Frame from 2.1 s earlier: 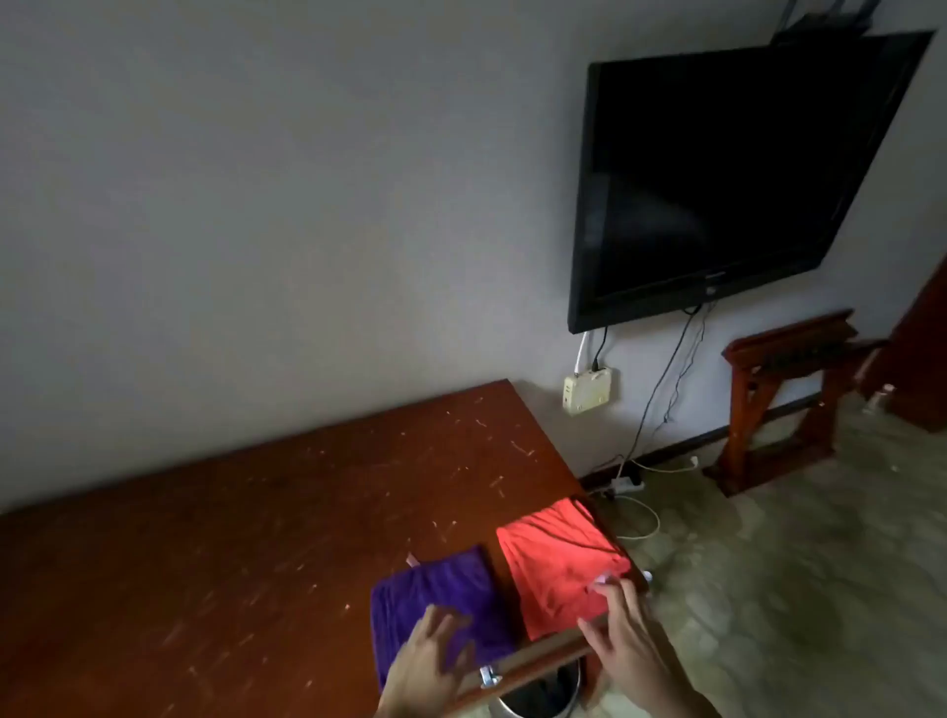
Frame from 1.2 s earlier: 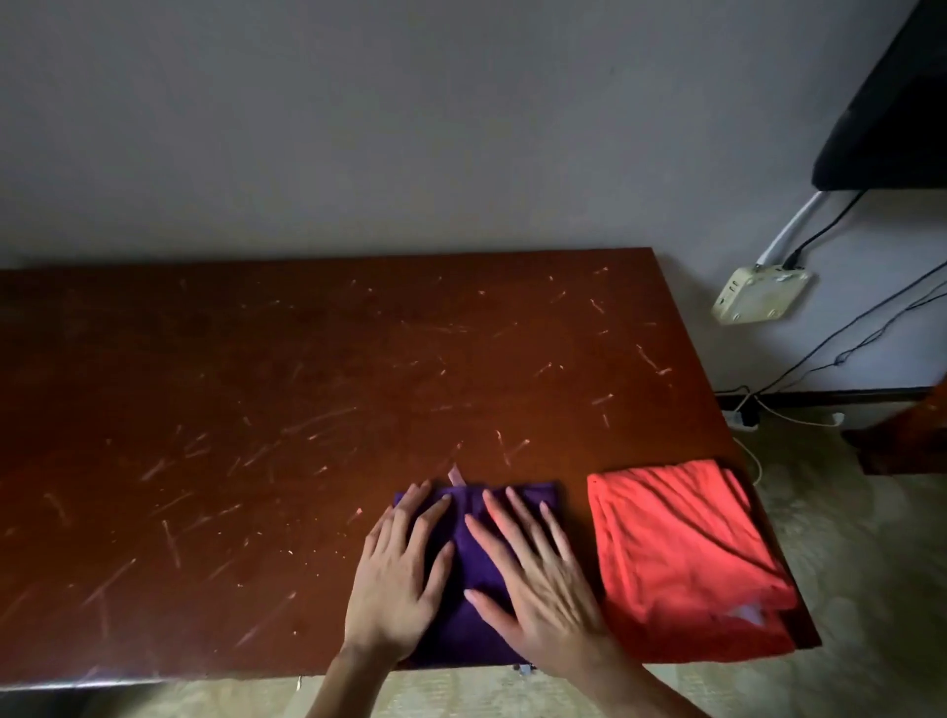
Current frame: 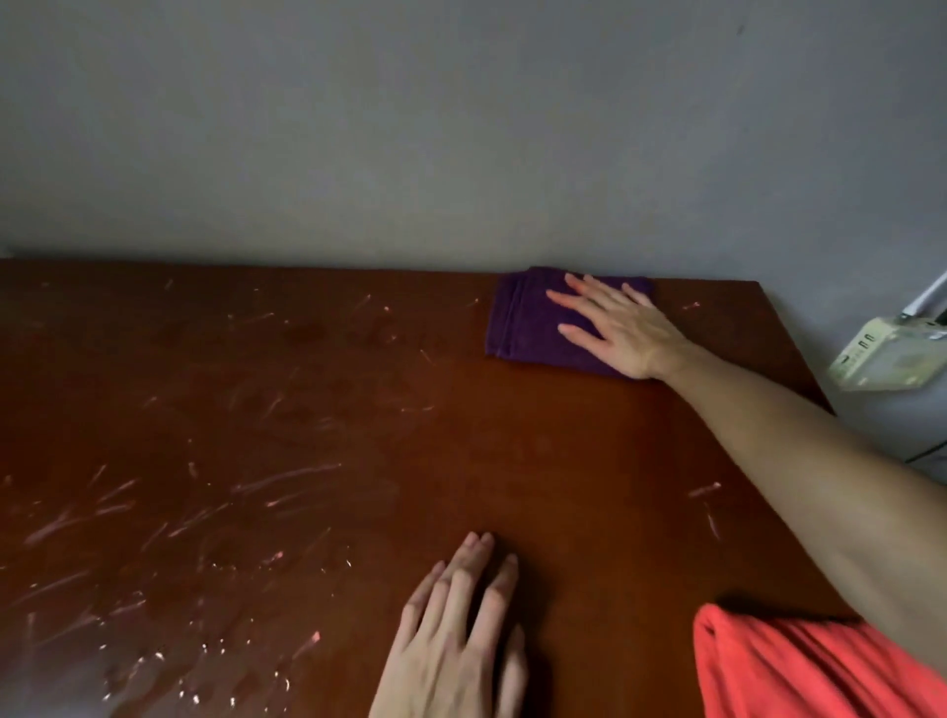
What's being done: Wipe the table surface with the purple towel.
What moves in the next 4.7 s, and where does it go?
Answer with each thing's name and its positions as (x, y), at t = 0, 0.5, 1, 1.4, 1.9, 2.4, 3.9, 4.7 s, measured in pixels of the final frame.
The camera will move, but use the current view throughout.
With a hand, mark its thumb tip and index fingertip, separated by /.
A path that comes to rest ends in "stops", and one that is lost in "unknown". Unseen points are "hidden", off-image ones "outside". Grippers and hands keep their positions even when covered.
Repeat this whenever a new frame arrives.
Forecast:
purple towel: (570, 321) (690, 484) (699, 364) (711, 326) (582, 447) outside (418, 363) (140, 680)
left hand: (522, 652)/(524, 571) (538, 625)/(532, 559) (585, 568)/(587, 509) (586, 566)/(588, 505) (430, 606)/(441, 573) outside/(180, 634) (148, 669)/(195, 574) outside/(17, 601)
right hand: (562, 329)/(554, 291) (690, 538)/(654, 456) (705, 379)/(666, 338) (693, 333)/(696, 294) (546, 479)/(560, 408) outside (385, 374)/(402, 329) outside/(132, 638)

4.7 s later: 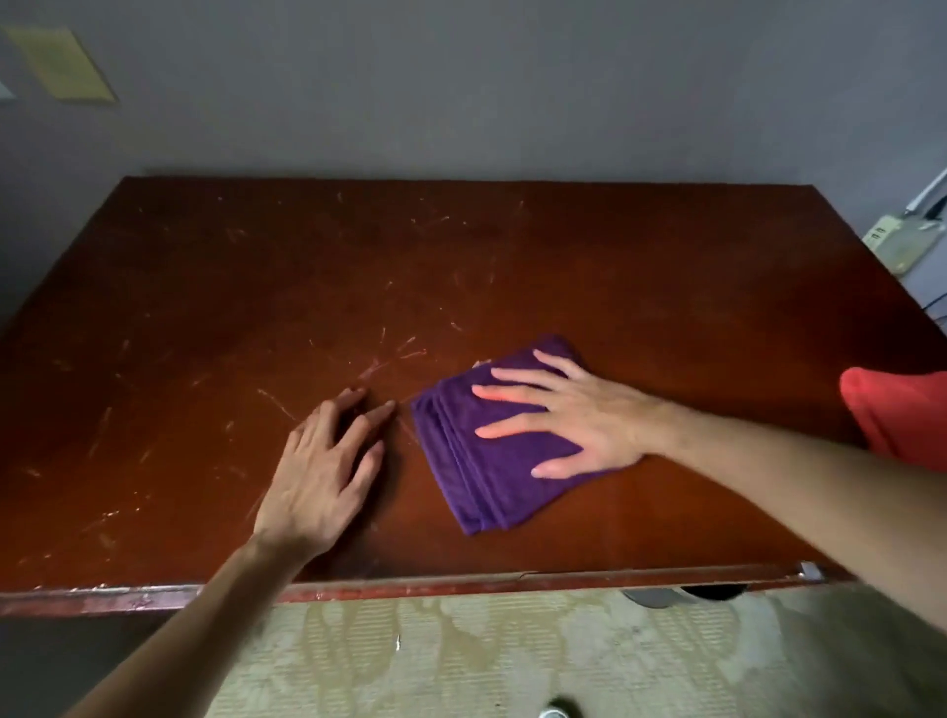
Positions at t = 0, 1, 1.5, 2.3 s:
purple towel: (511, 437) (490, 219) (403, 446) (368, 313)
left hand: (380, 442)/(390, 406) (387, 441)/(394, 397) (299, 449)/(288, 447) (252, 456)/(261, 410)
right hand: (528, 463)/(481, 422) (460, 229)/(472, 201) (350, 504)/(365, 424) (371, 337)/(340, 301)

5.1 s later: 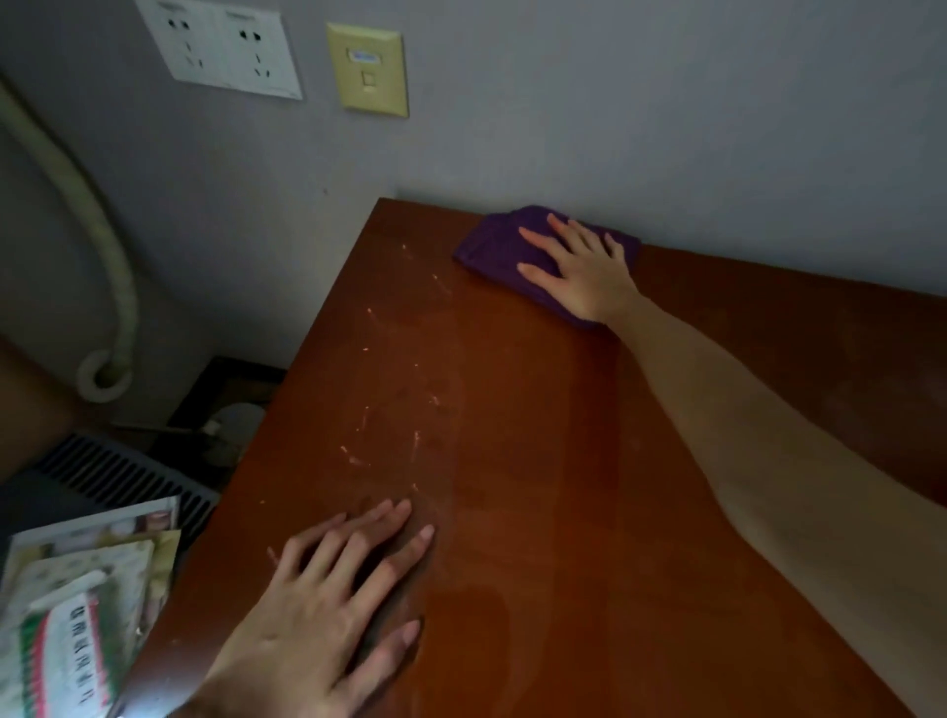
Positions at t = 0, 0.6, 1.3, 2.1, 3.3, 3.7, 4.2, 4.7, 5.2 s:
purple towel: (550, 262) (467, 461) (362, 538) (425, 243) (249, 714) outside (223, 638) (268, 656) (321, 521)
left hand: (416, 627)/(427, 527) (373, 599)/(379, 529) (250, 609)/(256, 540) (272, 592)/(287, 530) (252, 596)/(255, 526) (245, 601)/(237, 579) outside/(181, 690) (115, 618)/(155, 571) (211, 537)/(230, 480)
right hand: (523, 268)/(525, 232) (421, 489)/(438, 412) (374, 587)/(323, 521) (397, 255)/(401, 219) (280, 665)/(364, 549) (282, 652)/(344, 595) outside (181, 701)/(234, 563) (282, 580)/(249, 508)

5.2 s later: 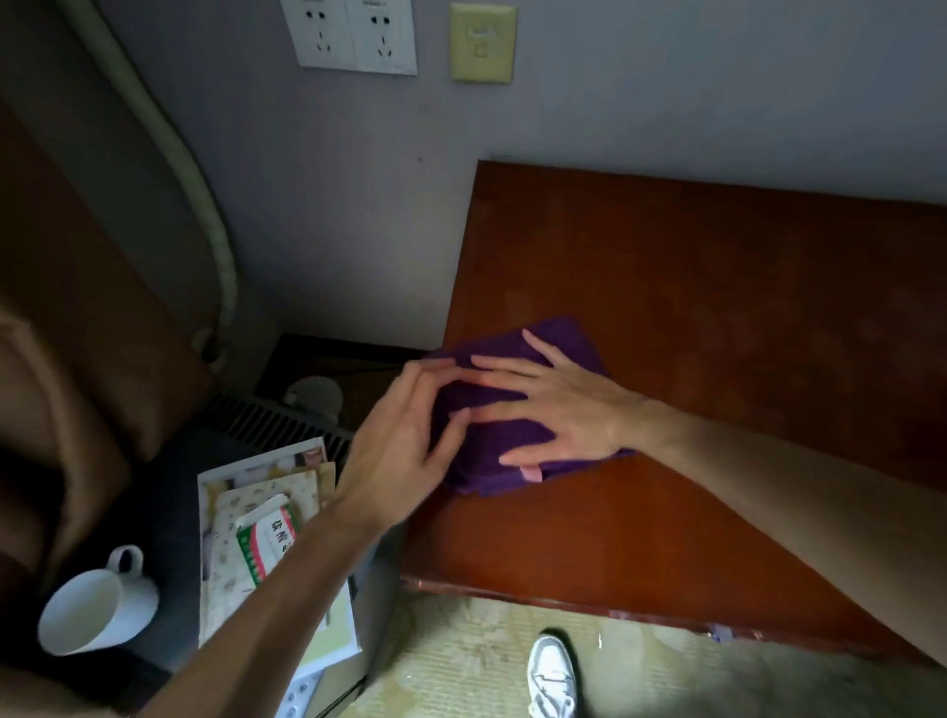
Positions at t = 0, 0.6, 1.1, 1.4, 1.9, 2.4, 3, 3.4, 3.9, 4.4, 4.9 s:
purple towel: (521, 406) (545, 201) (577, 241) (623, 481) (642, 365) (636, 206) (720, 385) (799, 527) (767, 289) (765, 220) (860, 453)
left hand: (466, 408)/(464, 372) (513, 383)/(511, 348) (512, 374)/(514, 343) (512, 394)/(511, 361) (569, 434)/(561, 390) (581, 440)/(587, 390) (585, 446)/(577, 404) (665, 475)/(632, 427) (681, 487)/(670, 429) (677, 486)/(670, 427) (690, 489)/(674, 427)
right hand: (500, 449)/(459, 403) (521, 216)/(501, 192) (526, 239)/(536, 205) (560, 509)/(557, 431) (626, 395)/(586, 355) (607, 214)/(593, 188) (671, 404)/(666, 342) (783, 571)/(731, 506) (748, 311)/(714, 275) (728, 214)/(725, 187) (807, 464)/(795, 394)

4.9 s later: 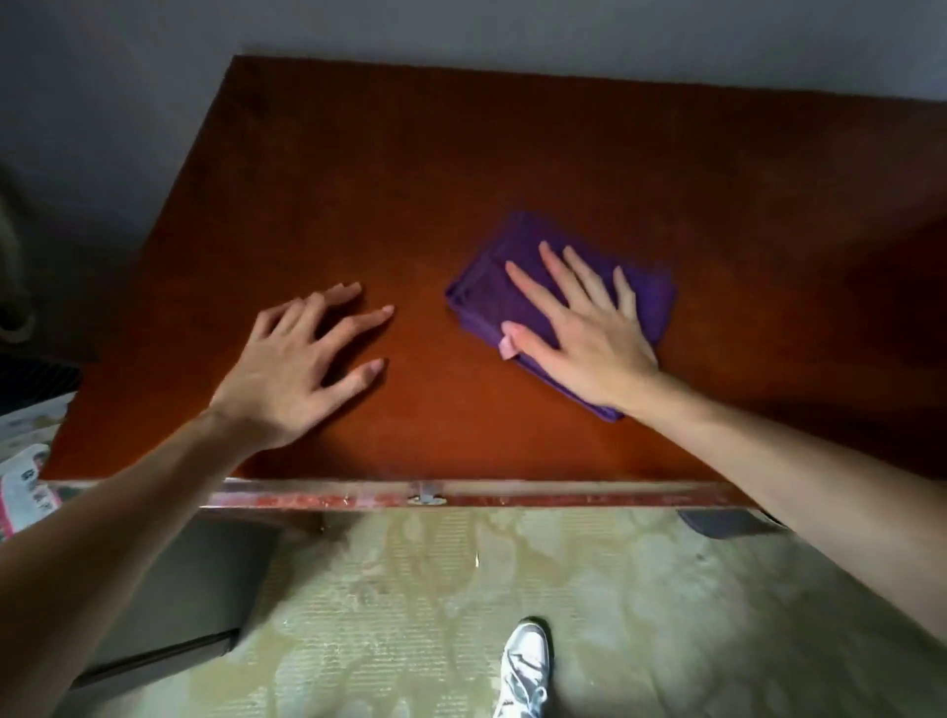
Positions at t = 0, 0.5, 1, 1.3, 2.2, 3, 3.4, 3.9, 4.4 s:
purple towel: (565, 311) (607, 375) (610, 170) (623, 108) (760, 424) (708, 132) (727, 131) (877, 388) (883, 287)
left hand: (378, 360)/(385, 305) (492, 341)/(475, 303) (522, 328)/(527, 287) (524, 329)/(527, 285) (561, 347)/(562, 311) (661, 328)/(669, 290) (668, 325)/(674, 286) (686, 329)/(665, 300) (805, 324)/(769, 286)
right hand: (509, 326)/(514, 262) (601, 409)/(554, 365) (600, 187)/(565, 160) (592, 107)/(587, 82) (727, 456)/(706, 381) (696, 145)/(665, 120) (696, 125)/(700, 99) (839, 396)/(826, 329) (870, 315)/(834, 268)

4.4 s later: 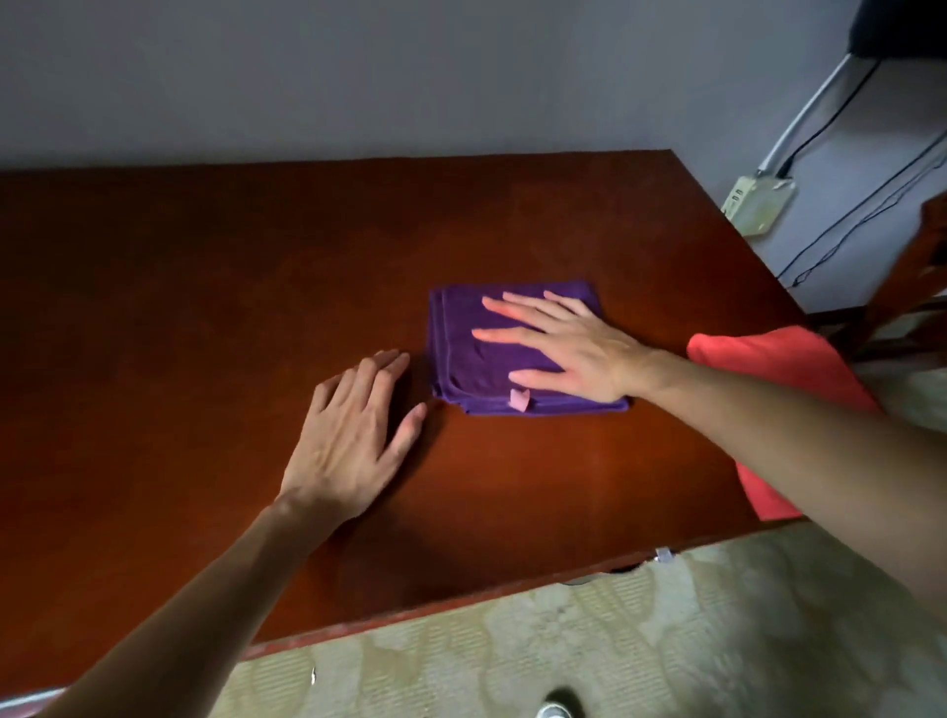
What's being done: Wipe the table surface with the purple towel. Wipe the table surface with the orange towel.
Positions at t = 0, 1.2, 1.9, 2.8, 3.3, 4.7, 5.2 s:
purple towel: (521, 348) (644, 271) (646, 184) (674, 271) (542, 179) (615, 463) (607, 442)
left hand: (417, 408)/(402, 366) (530, 323)/(531, 291) (524, 327)/(526, 297) (525, 328)/(528, 293) (524, 326)/(528, 290) (538, 479)/(502, 438) (618, 410)/(605, 381)
right hand: (510, 379)/(481, 333) (637, 284)/(621, 243) (639, 185)/(624, 163) (670, 294)/(643, 252) (531, 178)/(510, 158) (626, 497)/(574, 453) (775, 413)/(747, 368)

